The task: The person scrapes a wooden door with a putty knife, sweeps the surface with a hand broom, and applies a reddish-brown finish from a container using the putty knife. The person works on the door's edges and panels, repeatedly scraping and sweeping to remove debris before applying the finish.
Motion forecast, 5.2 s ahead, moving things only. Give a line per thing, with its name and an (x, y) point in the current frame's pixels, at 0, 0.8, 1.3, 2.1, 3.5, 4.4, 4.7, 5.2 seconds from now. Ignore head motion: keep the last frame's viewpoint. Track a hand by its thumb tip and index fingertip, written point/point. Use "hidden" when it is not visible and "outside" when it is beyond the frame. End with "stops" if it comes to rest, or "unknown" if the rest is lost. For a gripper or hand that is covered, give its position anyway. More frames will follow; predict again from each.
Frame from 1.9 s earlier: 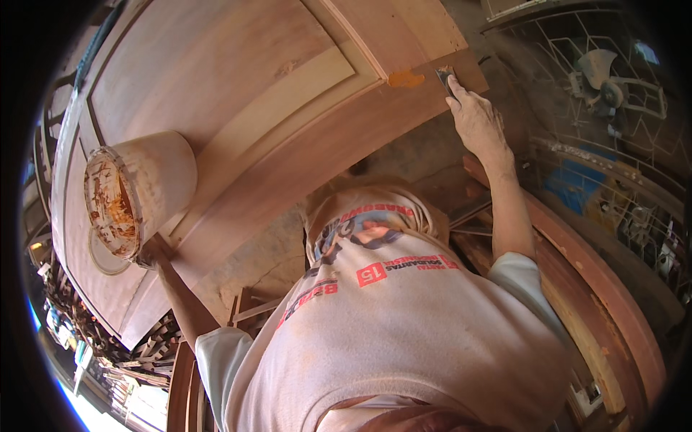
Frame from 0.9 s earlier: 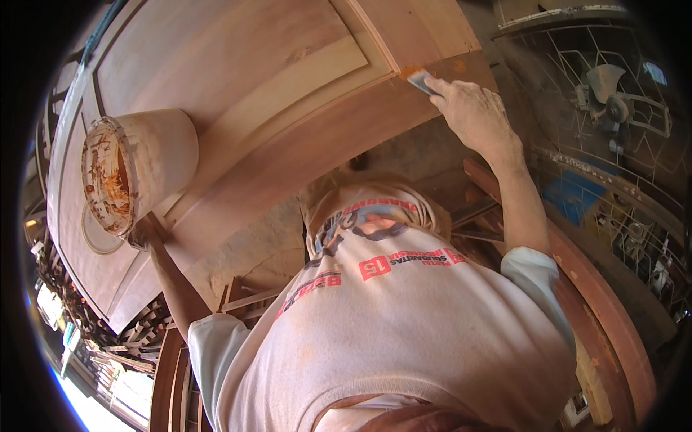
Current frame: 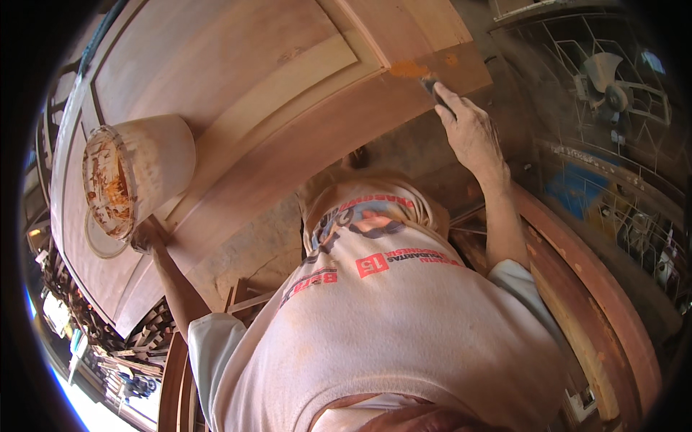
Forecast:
metal putty knife: (434, 91) (470, 106) (420, 74) (440, 94) (457, 108) (454, 70) (464, 93) (444, 75)
right hand: (444, 108)/(444, 86) (472, 126)/(470, 117) (435, 92)/(432, 79) (451, 108)/(449, 87) (469, 122)/(466, 125) (463, 93)/(465, 73) (473, 110)/(473, 93) (459, 92)/(457, 80)

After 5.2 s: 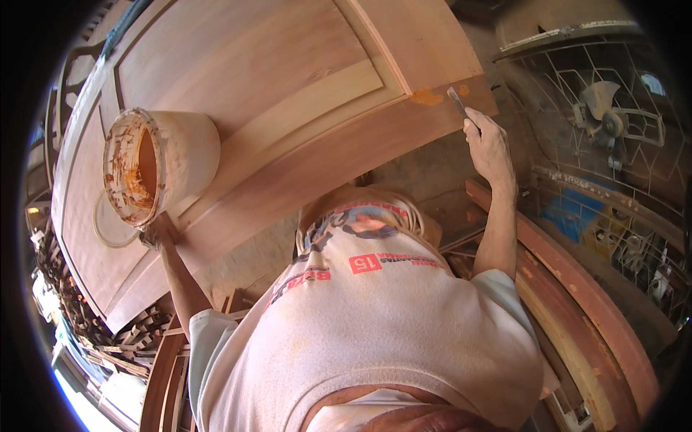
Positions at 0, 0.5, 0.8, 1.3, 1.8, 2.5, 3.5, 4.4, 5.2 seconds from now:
metal putty knife: (457, 104) (425, 108) (433, 102) (444, 105) (457, 145) (472, 140) (437, 104) (432, 118) (273, 47)
left hand: (152, 211)/(143, 221) (156, 215)/(148, 224) (158, 214)/(152, 222) (162, 215)/(157, 222) (154, 214)/(149, 222) (152, 210)/(147, 218) (152, 214)/(149, 222) (154, 216)/(152, 224) (150, 209)/(155, 211)
right hand: (470, 120)/(468, 109) (434, 128)/(433, 108) (441, 126)/(441, 111) (448, 126)/(450, 108) (447, 166)/(455, 148) (471, 155)/(467, 164) (447, 124)/(448, 113) (437, 138)/(440, 121) (295, 58)/(276, 45)

